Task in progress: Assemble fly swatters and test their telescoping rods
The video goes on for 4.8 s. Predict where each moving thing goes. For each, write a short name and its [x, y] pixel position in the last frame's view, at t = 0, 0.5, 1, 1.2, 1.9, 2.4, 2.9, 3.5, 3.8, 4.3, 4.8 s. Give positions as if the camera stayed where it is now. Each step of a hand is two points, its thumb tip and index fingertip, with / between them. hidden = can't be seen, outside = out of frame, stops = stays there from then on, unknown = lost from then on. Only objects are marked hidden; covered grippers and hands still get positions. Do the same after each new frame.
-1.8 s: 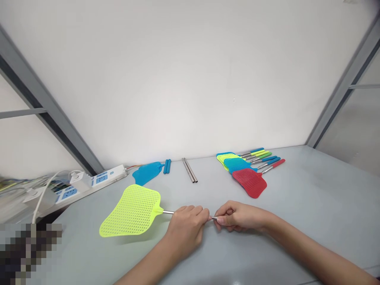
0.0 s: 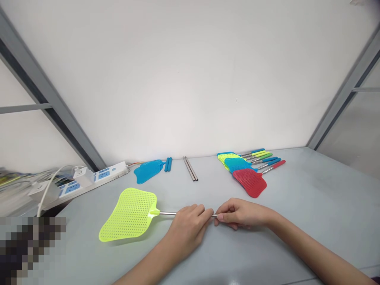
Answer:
neon yellow telescoping fly swatter: [135, 214] [134, 213] [134, 210] [132, 209] [131, 209] [133, 208] [133, 206] [137, 203] [136, 204] [136, 205] [136, 207]
left hand: [207, 220]/[211, 221] [209, 218]/[209, 221] [208, 218]/[207, 220] [208, 217]/[204, 220] [209, 219]/[210, 218] [208, 220]/[210, 221] [209, 220]/[211, 219] [209, 219]/[207, 223] [210, 220]/[208, 222] [208, 219]/[210, 223] [208, 218]/[204, 226]

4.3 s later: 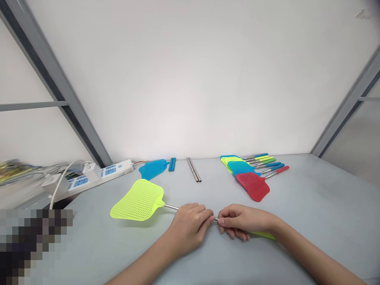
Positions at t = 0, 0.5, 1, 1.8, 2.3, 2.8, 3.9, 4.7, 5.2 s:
neon yellow telescoping fly swatter: [143, 200] [142, 202] [142, 201] [145, 201] [146, 201] [147, 201] [146, 203] [144, 198] [144, 190]
left hand: [211, 218]/[213, 223] [211, 217]/[206, 226] [211, 216]/[206, 225] [205, 220]/[207, 222] [203, 220]/[205, 222] [210, 221]/[210, 225] [213, 218]/[211, 225] [211, 210]/[204, 219] [210, 202]/[200, 211]
right hand: [220, 222]/[225, 234] [220, 221]/[225, 234] [220, 222]/[225, 233] [221, 224]/[225, 234] [221, 224]/[225, 234] [222, 224]/[226, 233] [220, 222]/[223, 232] [222, 214]/[237, 220] [224, 209]/[238, 214]

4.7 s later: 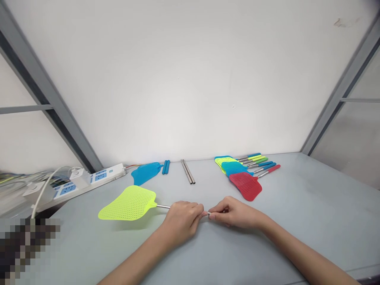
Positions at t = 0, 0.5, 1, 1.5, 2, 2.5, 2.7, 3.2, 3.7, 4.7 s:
neon yellow telescoping fly swatter: [134, 203] [134, 196] [132, 196] [130, 195] [128, 193] [128, 201] [129, 202] [125, 212] [122, 212] [113, 209]
left hand: [203, 212]/[197, 222] [202, 205]/[193, 214] [200, 203]/[189, 211] [199, 202]/[189, 210] [196, 200]/[185, 210] [195, 207]/[189, 214] [196, 207]/[193, 213] [197, 210]/[193, 218] [196, 211]/[193, 219] [198, 224]/[208, 228]
right hand: [214, 216]/[229, 221] [216, 211]/[231, 215] [219, 209]/[233, 214] [221, 208]/[235, 213] [222, 207]/[237, 212] [218, 212]/[232, 216] [217, 213]/[231, 216] [217, 215]/[230, 218] [217, 215]/[230, 218] [213, 219]/[218, 227]

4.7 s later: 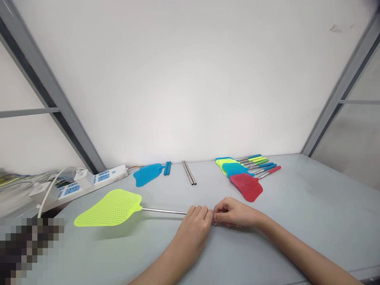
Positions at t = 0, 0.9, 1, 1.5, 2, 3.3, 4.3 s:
neon yellow telescoping fly swatter: [118, 208] [122, 208] [122, 209] [135, 190] [134, 190] [131, 189] [121, 194]
left hand: [200, 224]/[209, 228] [205, 219]/[210, 225] [206, 219]/[211, 223] [206, 211]/[209, 213] [204, 209]/[200, 213] [202, 202]/[194, 208] [201, 207]/[200, 210]
right hand: [215, 218]/[219, 227] [215, 217]/[219, 227] [214, 217]/[220, 227] [214, 212]/[218, 223] [214, 211]/[219, 223] [221, 207]/[234, 214] [222, 212]/[223, 217]

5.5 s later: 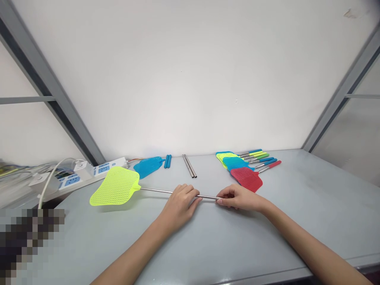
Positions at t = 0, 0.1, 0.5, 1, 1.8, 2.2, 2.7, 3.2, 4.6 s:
neon yellow telescoping fly swatter: [121, 186] [121, 187] [121, 187] [111, 199] [102, 212] [100, 205] [107, 196] [103, 189] [112, 187]
left hand: [200, 198]/[200, 200] [200, 199]/[200, 200] [200, 199]/[200, 201] [200, 197]/[200, 198] [205, 207]/[205, 213] [205, 208]/[206, 212] [214, 210]/[207, 215] [211, 206]/[204, 210] [215, 207]/[195, 210]
right hand: [220, 202]/[220, 208] [220, 203]/[220, 209] [221, 204]/[221, 209] [227, 198]/[232, 205] [223, 205]/[226, 214] [221, 206]/[225, 217] [215, 207]/[220, 220] [215, 206]/[231, 213] [215, 204]/[230, 211]

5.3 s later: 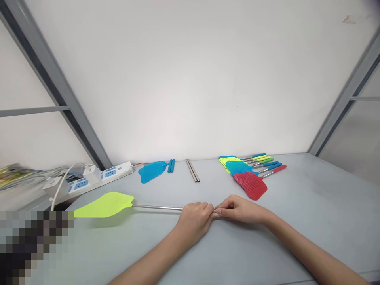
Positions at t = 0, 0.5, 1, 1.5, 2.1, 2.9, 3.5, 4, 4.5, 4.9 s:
neon yellow telescoping fly swatter: [110, 205] [115, 202] [116, 195] [112, 190] [112, 187] [113, 187] [117, 188] [116, 194] [117, 197] [117, 198]
left hand: [215, 213]/[208, 219] [217, 214]/[206, 218] [216, 212]/[203, 215] [216, 210]/[201, 213] [217, 210]/[198, 211] [213, 206]/[196, 209] [215, 207]/[198, 211] [213, 209]/[199, 214] stops
right hand: [219, 212]/[235, 215] [219, 211]/[236, 217] [219, 207]/[235, 215] [218, 206]/[232, 219] [218, 205]/[234, 216] [222, 205]/[237, 212] [220, 205]/[223, 217] stops

